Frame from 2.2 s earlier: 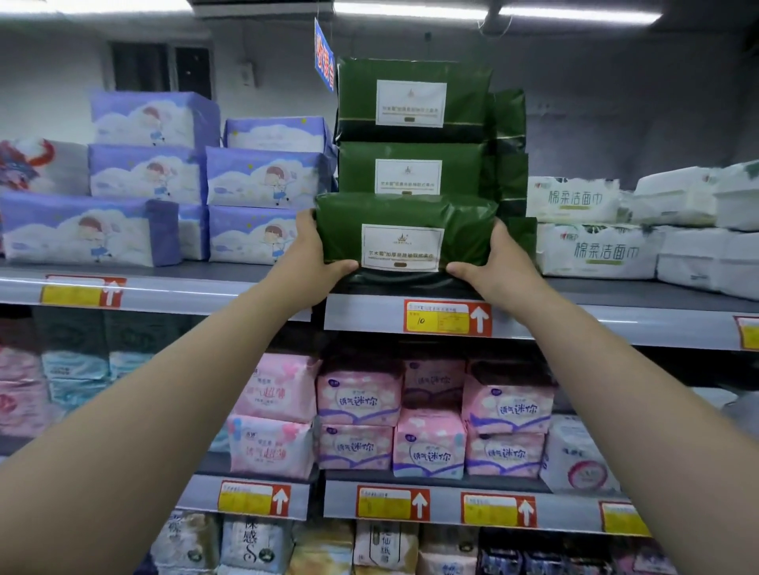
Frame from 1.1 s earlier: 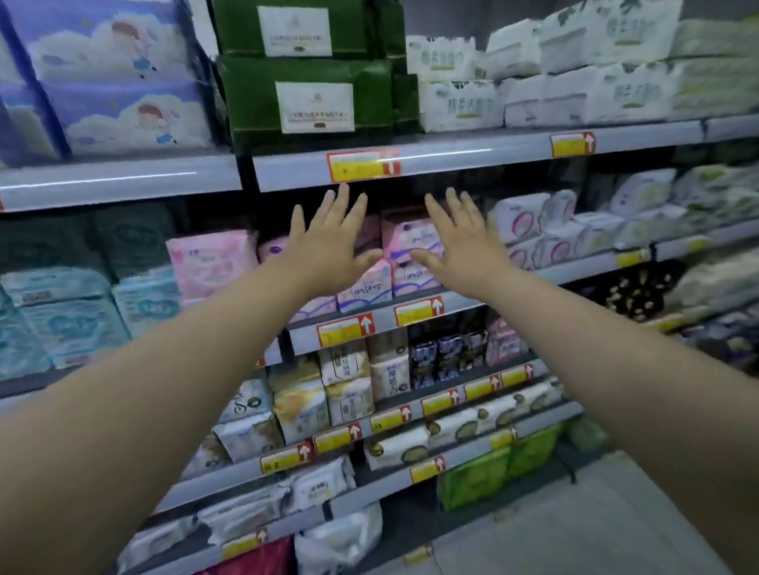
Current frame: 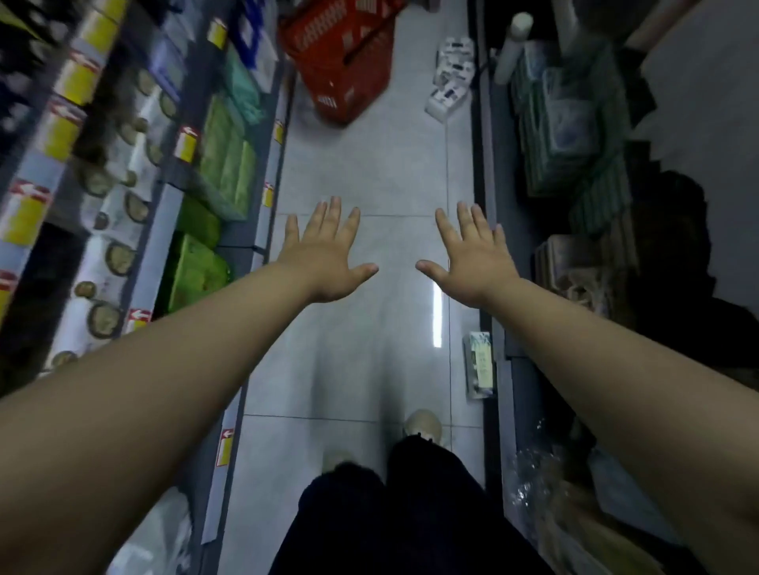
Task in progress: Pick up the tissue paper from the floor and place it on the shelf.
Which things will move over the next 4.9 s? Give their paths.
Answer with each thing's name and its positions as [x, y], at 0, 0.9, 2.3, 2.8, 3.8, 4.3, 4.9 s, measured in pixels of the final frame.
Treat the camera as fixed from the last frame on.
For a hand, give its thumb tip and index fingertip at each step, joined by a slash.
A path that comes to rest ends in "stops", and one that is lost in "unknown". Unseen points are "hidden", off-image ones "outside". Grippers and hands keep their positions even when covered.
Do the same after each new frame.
white leaf-print tissue pack: [479, 364] [479, 364] [430, 347] [380, 271] outside hidden hidden
left hand: [376, 260]/[355, 202] [458, 361]/[470, 337] [415, 339]/[409, 335] [349, 257]/[332, 246] outside unknown
right hand: [417, 259]/[441, 205] [473, 380]/[495, 374] [450, 340]/[464, 349] [418, 281]/[442, 270] outside unknown

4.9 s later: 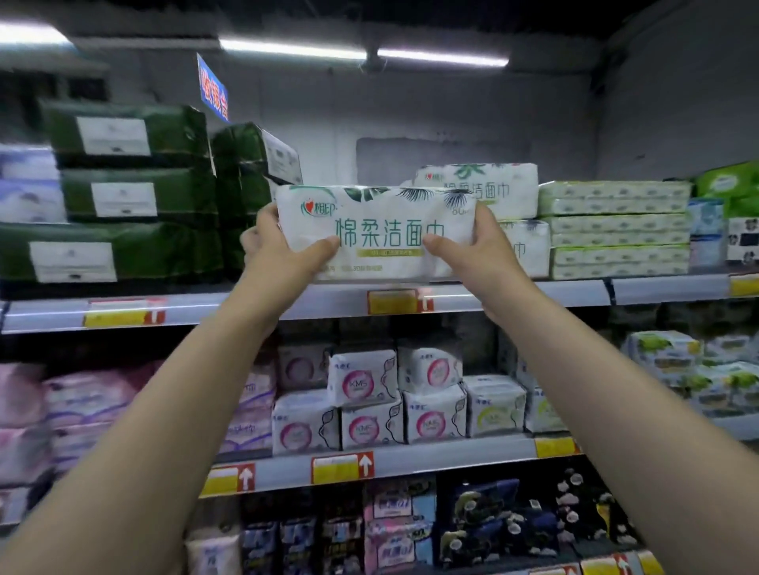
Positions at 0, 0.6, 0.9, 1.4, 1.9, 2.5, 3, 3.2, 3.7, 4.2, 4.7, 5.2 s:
white leaf-print tissue pack: [377, 232] [335, 193] [343, 192] [345, 207] stops
left hand: [334, 237]/[285, 200] [291, 212]/[272, 184] [310, 208]/[295, 179] [321, 232]/[297, 190] [334, 228]/[310, 192] [500, 348]/[481, 286] outside outside outside unknown
right hand: [422, 235]/[443, 208] [366, 195]/[387, 179] [375, 198]/[390, 180] [375, 212]/[393, 192] [359, 202]/[371, 180] [536, 351]/[542, 293] outside outside unknown

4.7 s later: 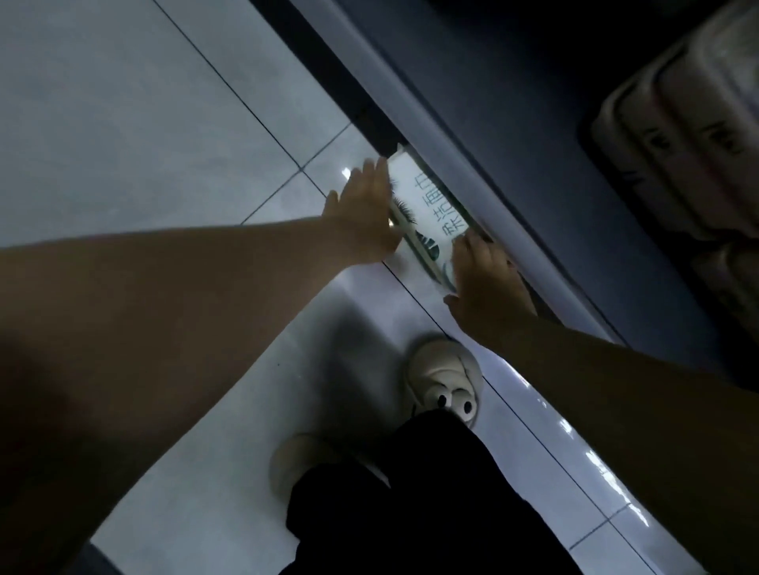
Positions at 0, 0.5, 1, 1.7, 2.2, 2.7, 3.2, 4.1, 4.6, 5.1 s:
white leaf-print tissue pack: [427, 219] [386, 241] [334, 248] [52, 361] hidden hidden hidden hidden hidden hidden
left hand: [401, 230]/[382, 166] [361, 292]/[337, 275] [298, 262]/[274, 284] outside unknown
right hand: [446, 305]/[459, 248] [400, 284]/[441, 237] [351, 205]/[401, 187] [162, 273]/[187, 269] unknown

